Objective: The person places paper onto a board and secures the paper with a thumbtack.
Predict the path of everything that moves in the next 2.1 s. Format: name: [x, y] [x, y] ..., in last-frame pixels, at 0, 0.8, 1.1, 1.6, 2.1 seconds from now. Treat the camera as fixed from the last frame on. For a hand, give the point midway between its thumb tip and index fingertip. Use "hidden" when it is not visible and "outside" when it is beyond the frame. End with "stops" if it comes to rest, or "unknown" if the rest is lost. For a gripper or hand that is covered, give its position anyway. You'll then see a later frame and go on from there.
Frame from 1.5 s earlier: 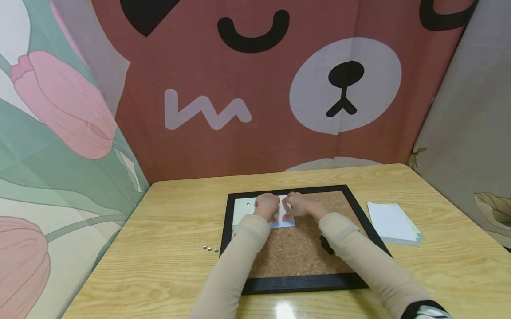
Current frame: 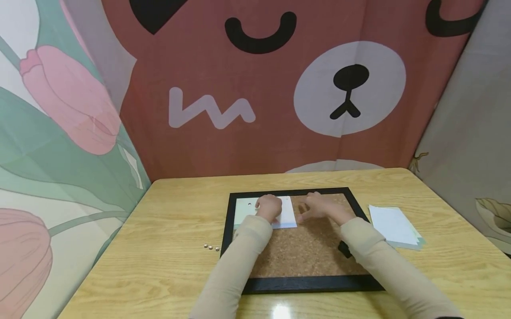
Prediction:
right hand: [299, 211] [313, 210] [319, 209] [324, 209] [333, 208]

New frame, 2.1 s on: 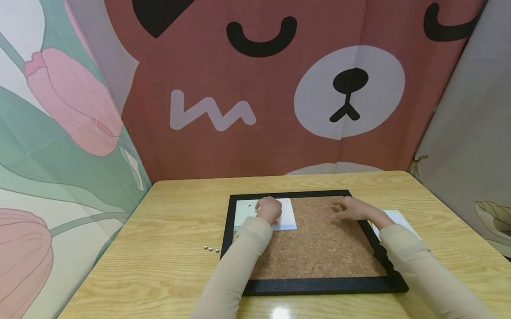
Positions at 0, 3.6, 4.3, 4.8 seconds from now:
right hand: [333, 210] [406, 223] [407, 218] unknown

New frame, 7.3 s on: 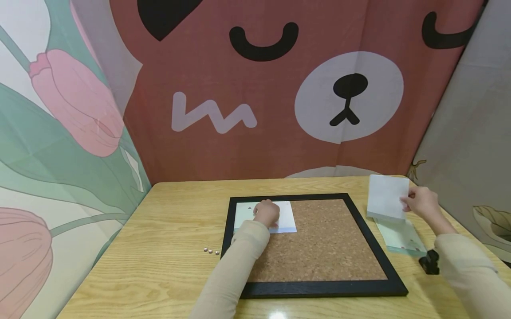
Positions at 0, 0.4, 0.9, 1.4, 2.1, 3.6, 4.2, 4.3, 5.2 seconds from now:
pale blue note paper: [383, 205] [378, 197] [367, 197] [354, 205] [342, 209] [315, 215] [312, 216] stops

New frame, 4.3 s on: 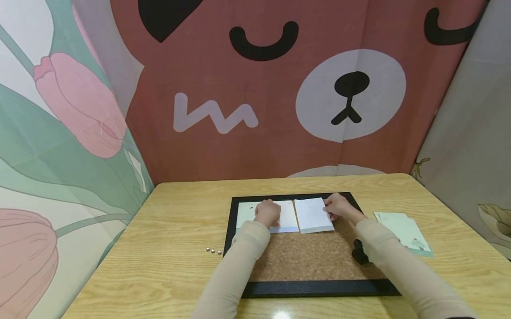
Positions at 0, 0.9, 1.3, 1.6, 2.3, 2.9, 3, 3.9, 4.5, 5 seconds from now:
right hand: [325, 209] [322, 211] [312, 212] [300, 216] [300, 217] [300, 216] [300, 216] [298, 213] [298, 213] [302, 215]

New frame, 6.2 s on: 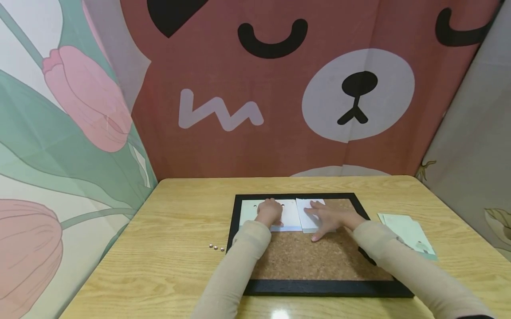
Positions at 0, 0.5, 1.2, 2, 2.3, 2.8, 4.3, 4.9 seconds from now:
left hand: [282, 220] [281, 219] [282, 221] [263, 219] [245, 226] [225, 238] [224, 234] [222, 234]
right hand: [310, 224] [309, 222] [307, 219] [304, 215] stops

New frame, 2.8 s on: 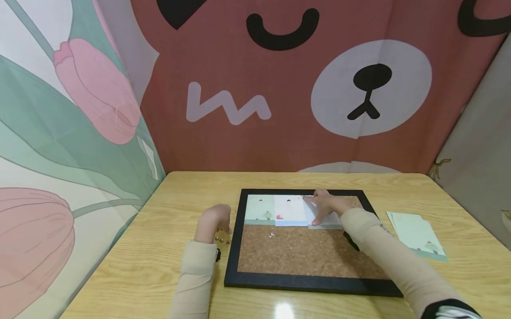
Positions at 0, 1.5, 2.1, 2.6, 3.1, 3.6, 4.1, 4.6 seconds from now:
metal thumbtack: [228, 242] hidden hidden hidden hidden hidden hidden [235, 226]

